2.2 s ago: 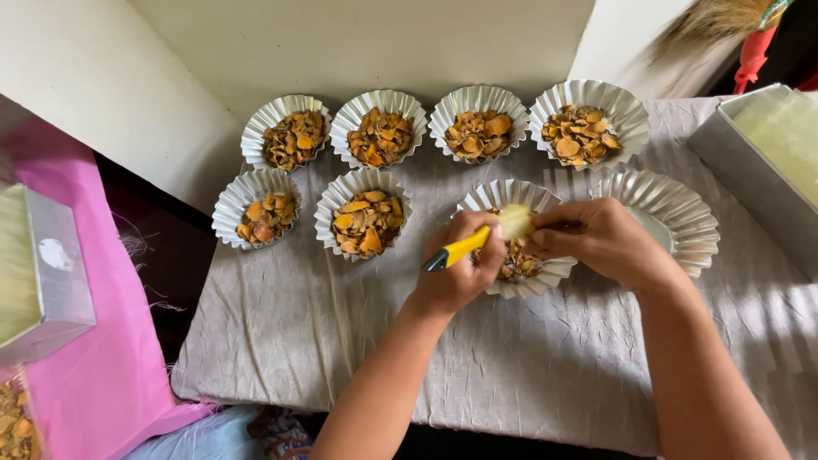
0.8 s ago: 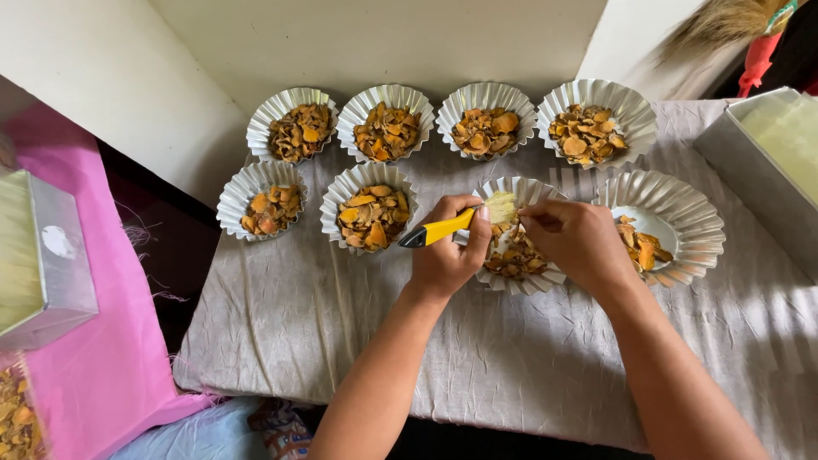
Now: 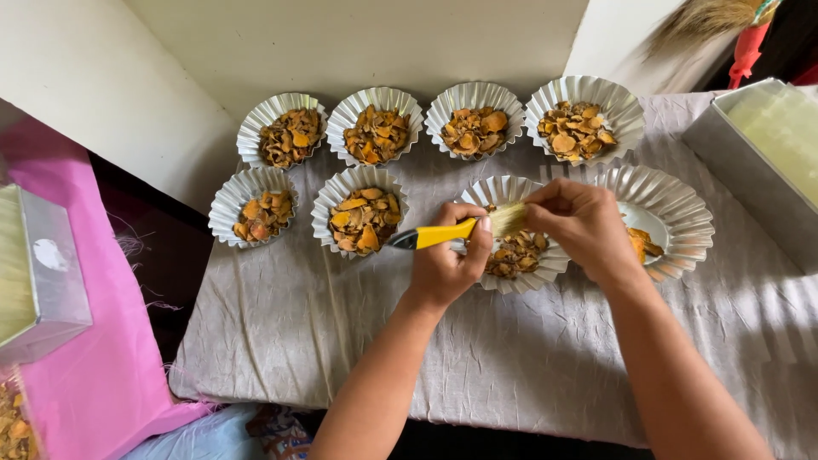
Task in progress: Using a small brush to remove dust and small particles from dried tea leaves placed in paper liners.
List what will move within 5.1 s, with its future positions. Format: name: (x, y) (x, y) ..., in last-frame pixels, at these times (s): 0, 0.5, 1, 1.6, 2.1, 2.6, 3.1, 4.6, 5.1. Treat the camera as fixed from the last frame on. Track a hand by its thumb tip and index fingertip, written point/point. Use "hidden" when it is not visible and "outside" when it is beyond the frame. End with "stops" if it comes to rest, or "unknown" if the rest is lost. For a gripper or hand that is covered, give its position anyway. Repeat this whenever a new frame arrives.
yellow-handled brush: (458, 230) (434, 221) (425, 215) (437, 236) (433, 215) (431, 214) (433, 217) (441, 227) (473, 246)
left hand: (486, 222)/(483, 216) (461, 211)/(458, 204) (451, 203)/(450, 200) (472, 222)/(470, 213) (464, 209)/(463, 207) (461, 206)/(460, 207) (462, 207)/(461, 204) (470, 213)/(461, 201) (494, 238)/(490, 226)
right hand: (522, 212)/(525, 204) (590, 218)/(592, 221) (501, 236)/(502, 237) (527, 216)/(526, 214) (548, 223)/(543, 220) (574, 223)/(576, 221) (511, 260)/(514, 261) (500, 269)/(498, 261) (530, 246)/(540, 223)

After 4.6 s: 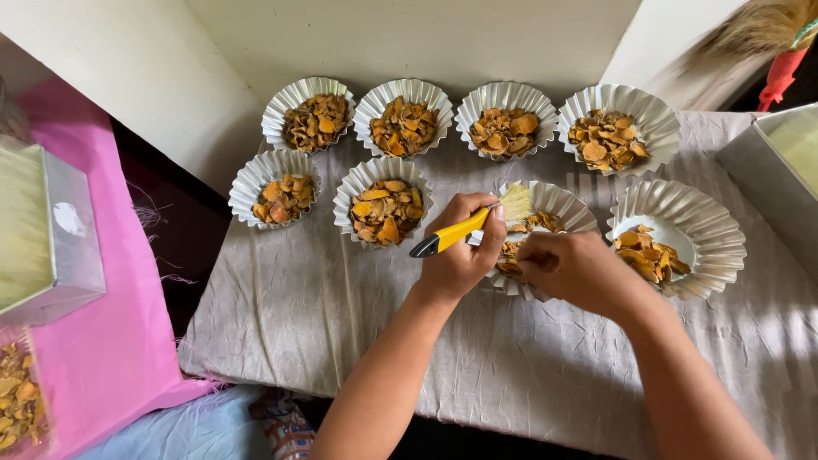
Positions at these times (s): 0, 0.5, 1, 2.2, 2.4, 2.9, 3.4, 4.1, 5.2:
yellow-handled brush: (470, 225) (502, 247) (481, 233) (499, 244) (480, 242) (474, 230) (471, 230) (506, 258) (479, 232)
left hand: (503, 214)/(493, 200) (525, 241)/(521, 228) (512, 225)/(507, 211) (528, 238)/(525, 231) (513, 232)/(505, 218) (506, 218)/(498, 206) (506, 216)/(497, 205) (540, 246)/(535, 237) (509, 219)/(502, 211)
right hand: (522, 273)/(520, 265) (556, 252)/(569, 230) (653, 250)/(664, 244) (570, 229)/(565, 233) (587, 230)/(583, 230) (552, 234)/(554, 234) (546, 241)/(539, 226) (573, 224)/(583, 184) (548, 251)/(547, 244)

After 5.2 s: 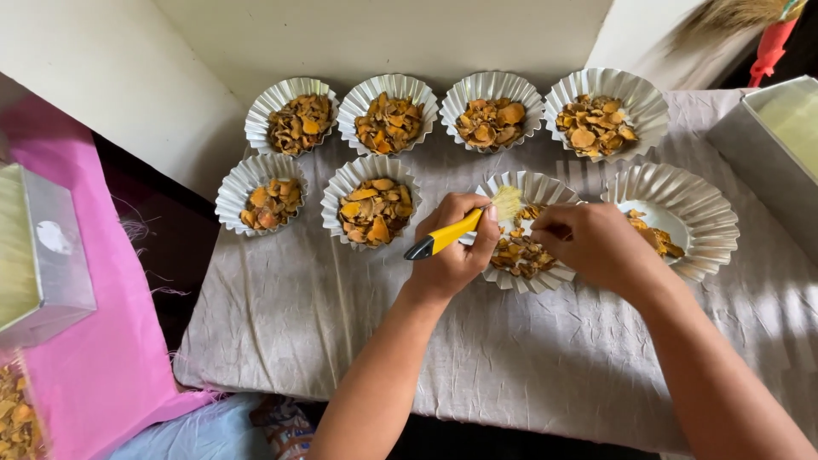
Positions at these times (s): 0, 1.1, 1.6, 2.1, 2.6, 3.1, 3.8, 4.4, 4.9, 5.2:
yellow-handled brush: (464, 226) (458, 212) (446, 213) (459, 235) (450, 221) (449, 218) (452, 216) (448, 214) (462, 222) (476, 228)
dried orange slice: hidden hidden hidden (541, 218) (588, 197) hidden hidden hidden hidden hidden
dried orange slice: hidden hidden hidden hidden hidden hidden hidden (533, 223) (546, 212) (552, 211)
left hand: (494, 212)/(486, 204) (490, 208)/(487, 206) (478, 201)/(475, 196) (497, 220)/(493, 212) (488, 215)/(485, 206) (483, 208)/(480, 196) (489, 206)/(481, 195) (483, 203)/(479, 196) (498, 215)/(493, 206) (511, 223)/(508, 213)
right hand: (536, 241)/(536, 234) (659, 221)/(652, 211) (509, 266)/(513, 254) (548, 217)/(543, 213) (607, 208)/(599, 206) (622, 219)/(618, 222) (534, 256)/(535, 251) (535, 231)/(537, 216) (556, 211)/(553, 209) (566, 210)/(563, 209)

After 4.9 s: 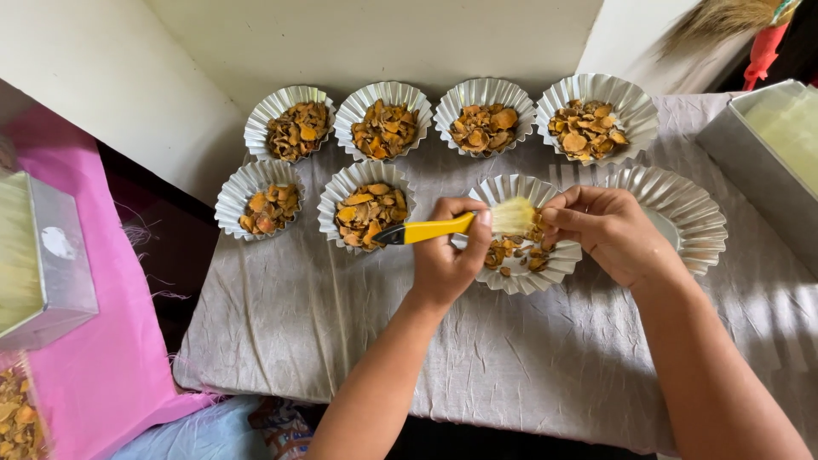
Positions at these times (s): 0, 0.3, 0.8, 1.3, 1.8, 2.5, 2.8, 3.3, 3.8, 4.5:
yellow-handled brush: (454, 226) (468, 233) (447, 223) (444, 218) (488, 240) (468, 229) (460, 225) (460, 229) (459, 222) (452, 220)
dried orange slice: hidden hidden hidden hidden hidden hidden hidden (520, 220) (597, 212) hidden
left hand: (489, 220)/(485, 210) (502, 227)/(499, 217) (480, 213)/(475, 201) (478, 206)/(470, 197) (515, 230)/(510, 221) (490, 220)/(487, 211) (491, 214)/(482, 202) (494, 217)/(487, 207) (482, 212)/(476, 200) (477, 206)/(470, 198)
right hand: (548, 215)/(545, 213) (558, 215)/(555, 213) (625, 220)/(627, 220) (506, 264)/(511, 254) (539, 218)/(536, 209) (634, 222)/(642, 214) (521, 246)/(518, 236) (527, 233)/(526, 226) (608, 227)/(607, 217) (501, 229)/(509, 219)

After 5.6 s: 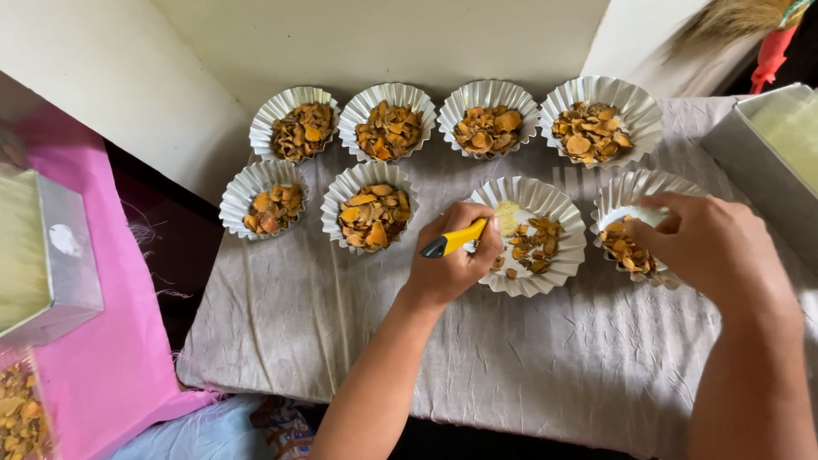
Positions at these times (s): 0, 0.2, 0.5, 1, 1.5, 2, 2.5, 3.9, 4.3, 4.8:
left hand: (494, 222)/(490, 216) (491, 218)/(485, 210) (493, 218)/(482, 210) (497, 225)/(486, 215) (493, 222)/(481, 211) (502, 231)/(497, 227) (485, 222)/(482, 212) (504, 233)/(500, 223) (485, 218)/(479, 206) (488, 217)/(478, 204)
right hand: (635, 226)/(638, 205) (563, 228)/(563, 211) (534, 245)/(531, 240) (533, 235)/(532, 237) (521, 255)/(519, 253) (546, 221)/(535, 215) (630, 236)/(638, 236) (566, 235)/(555, 219) (629, 230)/(630, 219) (526, 270)/(533, 268)

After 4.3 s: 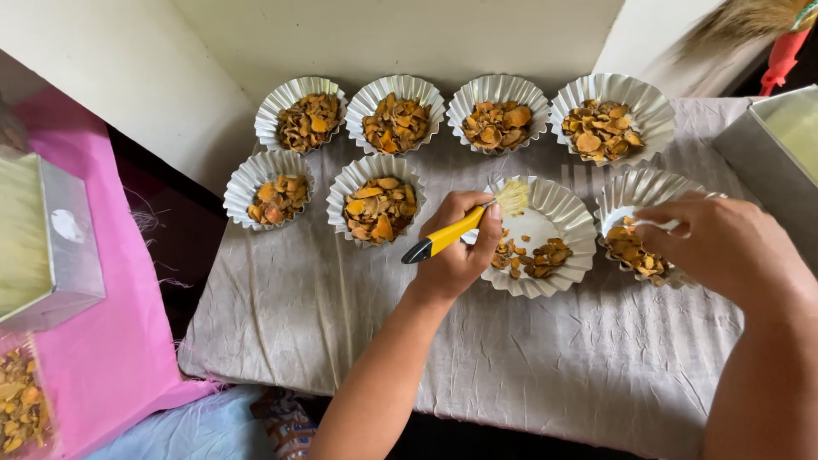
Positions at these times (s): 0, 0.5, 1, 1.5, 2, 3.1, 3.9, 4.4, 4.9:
yellow-handled brush: (465, 226) (464, 223) (485, 237) (468, 223) (470, 224) (458, 218) (480, 237) (464, 215) (467, 219)
left hand: (494, 211)/(488, 200) (498, 210)/(487, 197) (517, 227)/(512, 216) (495, 211)/(490, 203) (502, 212)/(491, 199) (490, 207)/(484, 195) (514, 225)/(509, 214) (491, 206)/(486, 193) (496, 205)/(490, 195)
right hand: (638, 228)/(639, 216) (532, 265)/(538, 264) (554, 227)/(547, 223) (613, 222)/(631, 217) (533, 261)/(543, 259) (643, 226)/(657, 237) (559, 213)/(550, 216) (652, 232)/(659, 235) (537, 258)/(543, 253)

